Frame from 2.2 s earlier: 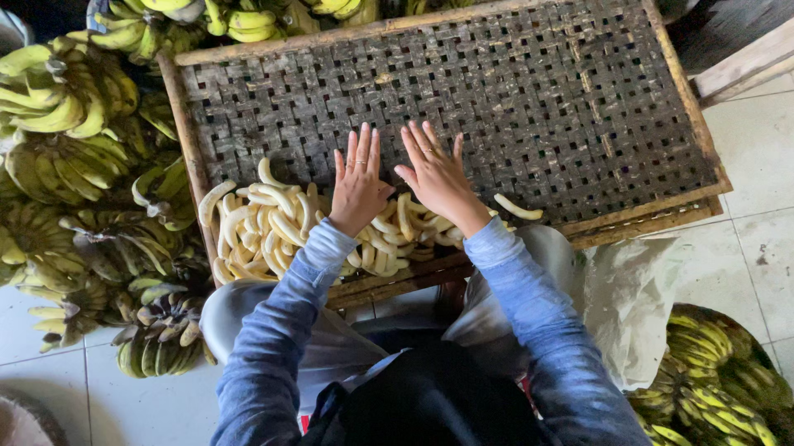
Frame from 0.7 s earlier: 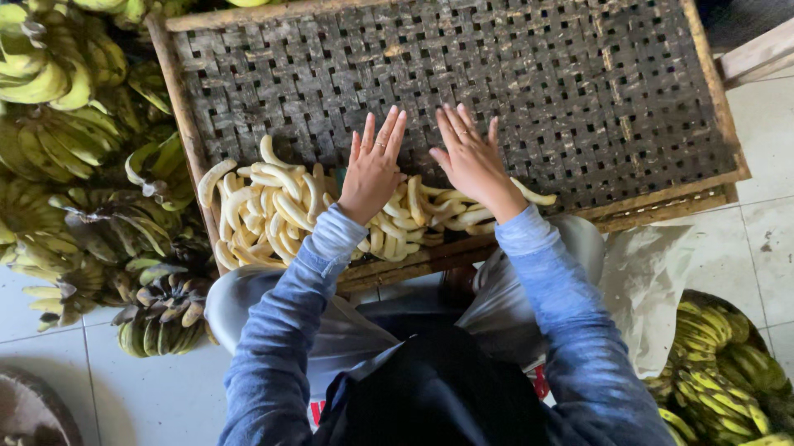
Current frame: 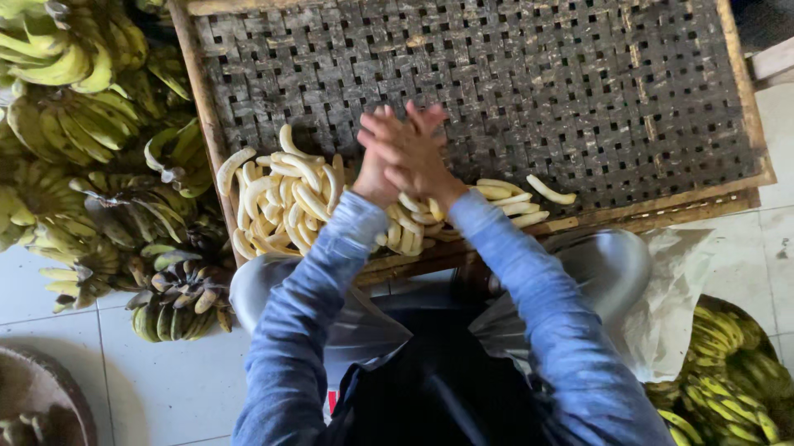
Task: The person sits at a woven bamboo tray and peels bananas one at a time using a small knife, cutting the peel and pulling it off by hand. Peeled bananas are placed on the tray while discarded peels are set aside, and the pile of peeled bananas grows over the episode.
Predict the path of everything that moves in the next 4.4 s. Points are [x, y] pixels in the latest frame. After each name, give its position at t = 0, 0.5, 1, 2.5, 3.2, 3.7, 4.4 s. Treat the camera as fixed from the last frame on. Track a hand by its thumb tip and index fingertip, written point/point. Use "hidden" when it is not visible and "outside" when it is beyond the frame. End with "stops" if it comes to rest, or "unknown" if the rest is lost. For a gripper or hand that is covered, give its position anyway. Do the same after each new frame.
small knife with teal handle: hidden [365, 199] [422, 140] [488, 119] [435, 131] [432, 131] [438, 118]
peeled banana: [551, 193] [551, 193] [551, 193] [429, 104] [397, 78] [397, 78] [418, 95]
left hand: [374, 110]/[421, 97] [359, 96]/[375, 86] [376, 107]/[389, 101] [406, 52]/[430, 50] [330, 36]/[358, 36] [334, 35]/[359, 37] [372, 43]/[391, 50]
right hand: [379, 157]/[362, 134] [341, 165]/[350, 158] [413, 126]/[415, 118] [463, 122]/[479, 77] [447, 143]/[438, 109] [446, 145]/[437, 108] [444, 126]/[438, 90]

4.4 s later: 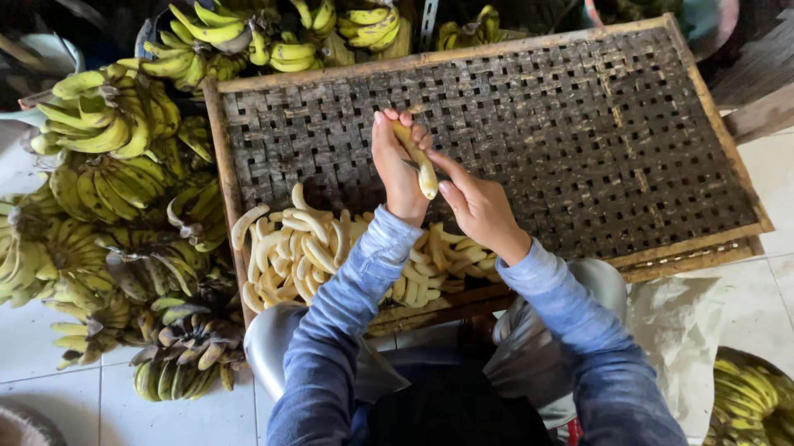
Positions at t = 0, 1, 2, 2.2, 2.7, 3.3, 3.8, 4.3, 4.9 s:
small knife with teal handle: [437, 177] [458, 144] [507, 200] [484, 204] [433, 227] [475, 157] [422, 204] [420, 209] [455, 186]
peeled banana: [418, 157] [440, 161] [457, 184] stops
peeled banana: hidden hidden hidden hidden [438, 257] [445, 160] [391, 157] [400, 159] [440, 177]
left hand: [377, 115]/[393, 121] [424, 123]/[445, 119] [455, 134]/[420, 132] [442, 133]/[435, 120] [416, 167]/[416, 159] [409, 138]/[436, 134] [354, 133]/[371, 126] [364, 126]/[379, 123] [413, 136]/[426, 140]
right hand: [442, 183]/[435, 153] [458, 149]/[456, 123] [494, 205]/[506, 203] [467, 210]/[476, 211] [419, 246]/[442, 240] [455, 153]/[439, 160] [428, 216]/[430, 179] [434, 223]/[427, 192] [457, 190]/[453, 158]

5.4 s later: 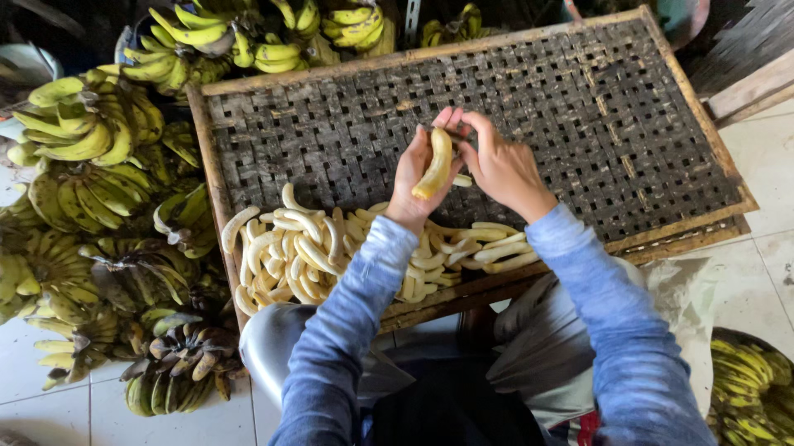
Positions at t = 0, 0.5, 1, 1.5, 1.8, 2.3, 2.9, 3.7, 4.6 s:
small knife with teal handle: [457, 140] [498, 163] [484, 226] [482, 204] [469, 182] [461, 213] [449, 230] [466, 164] [493, 215]
peeled banana: hidden hidden [472, 235] [463, 215] [450, 205] [417, 175] [426, 183] [450, 192] [456, 172]
left hand: [422, 125]/[450, 110] [460, 157]/[458, 131] [419, 175]/[416, 162] [428, 183]/[427, 178] [424, 195]/[430, 202] [378, 146]/[392, 136] [390, 143]/[406, 137] [436, 149]/[456, 138] [436, 139]/[437, 132]
right hand: [463, 145]/[470, 114] [504, 169]/[518, 145] [486, 245]/[489, 227] [467, 226]/[473, 209] [450, 197]/[457, 188] [470, 221]/[471, 187] [460, 237]/[454, 204] [465, 173]/[466, 144] [482, 237]/[488, 220]

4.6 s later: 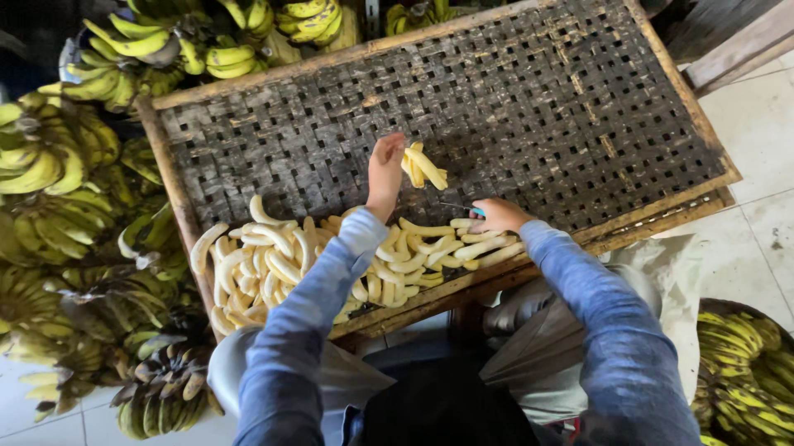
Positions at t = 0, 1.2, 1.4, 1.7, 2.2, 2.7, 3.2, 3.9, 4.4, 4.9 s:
small knife with teal handle: [470, 209] [396, 233] [389, 231] [391, 227] [403, 199] [419, 170] [468, 212] [475, 220] [445, 180] [423, 233]
peeled banana: [471, 224] hidden hidden hidden hidden [359, 228] [391, 175] [344, 198] stops
peeled banana: hidden hidden hidden hidden hidden hidden hidden [467, 230] [413, 172] [391, 175]
left hand: [403, 137]/[404, 129] [306, 139]/[327, 129] [301, 138]/[320, 128] [316, 136]/[336, 128] [365, 137]/[380, 135] [404, 155]/[416, 142] [404, 123]/[416, 121] [375, 146]/[375, 136] [385, 144]/[397, 117] [342, 137]/[367, 134]
right hand: [461, 234]/[467, 214] [410, 240]/[401, 204] [404, 243]/[392, 210] [406, 236]/[396, 205] [411, 207]/[398, 176] [427, 177]/[410, 150] [453, 228]/[462, 212] [471, 239]/[478, 227] [432, 190]/[435, 204] [438, 242]/[423, 208]

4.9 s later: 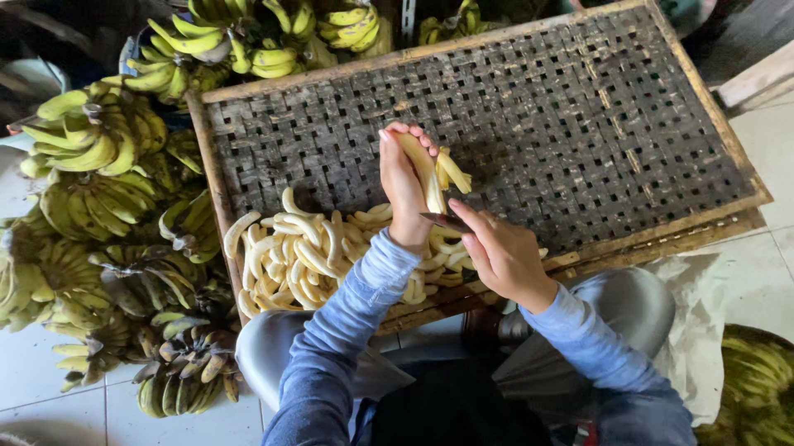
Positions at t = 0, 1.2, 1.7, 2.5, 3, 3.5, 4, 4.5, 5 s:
small knife with teal handle: [452, 223] [464, 195] [462, 223] [459, 249] [482, 168] [462, 205] [447, 218] [446, 188] [472, 210]
peeled banana: [423, 168] [448, 198] [453, 184] [421, 168] [437, 174] hidden hidden hidden hidden
peeled banana: hidden hidden hidden hidden [455, 169] [423, 162] [428, 176] [436, 175] [440, 181]
left hand: [380, 131]/[403, 129] [413, 145]/[432, 148] [430, 133]/[452, 128] [386, 123]/[407, 130] [411, 135]/[427, 124] [382, 140]/[404, 133] [380, 144]/[400, 143] [405, 141]/[414, 143] [433, 143]/[441, 148]
right hand: [466, 233]/[454, 199] [472, 201]/[460, 170] [472, 159]/[463, 134] [459, 261]/[454, 244] [471, 174]/[466, 168] [474, 218]/[469, 187] [462, 226]/[456, 192] [457, 198]/[450, 163] [470, 179]/[456, 153]

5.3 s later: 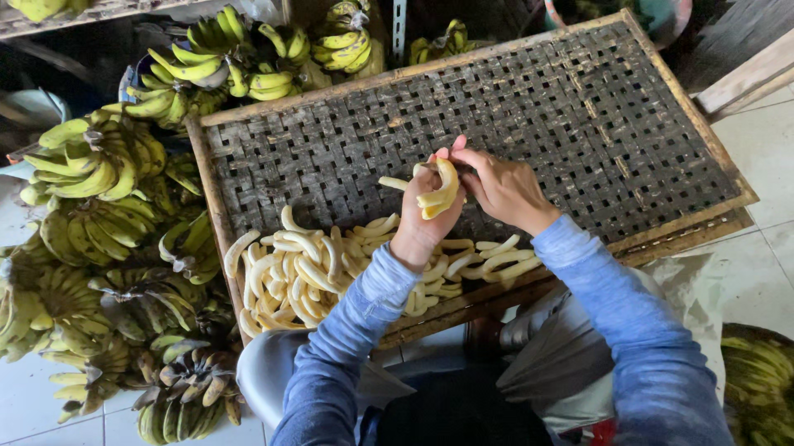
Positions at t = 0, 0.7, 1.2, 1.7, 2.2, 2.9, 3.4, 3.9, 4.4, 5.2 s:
small knife with teal handle: [481, 230] [501, 246] [496, 202] [479, 228] [436, 241] [433, 214] [434, 187] [463, 163] [485, 146] [487, 234]
peeled banana: hidden hidden [490, 204] [429, 182] [405, 196] [424, 196] [442, 199] [448, 191] [447, 190] [428, 186]
left hand: [433, 157]/[443, 153] [423, 131]/[420, 131] [417, 172]/[417, 171] [392, 157]/[414, 148] [351, 171]/[370, 163] [385, 163]/[401, 163] [430, 156]/[439, 160] [436, 160]/[450, 147] [436, 159]/[460, 149] [401, 168]/[403, 161]
right hand: [466, 176]/[458, 150] [494, 261]/[493, 241] [501, 207]/[508, 203] [476, 237]/[482, 197] [452, 252]/[437, 220] [451, 219]/[435, 185] [462, 194]/[449, 166] [469, 180]/[459, 153] [491, 160]/[502, 133] [491, 250]/[493, 238]

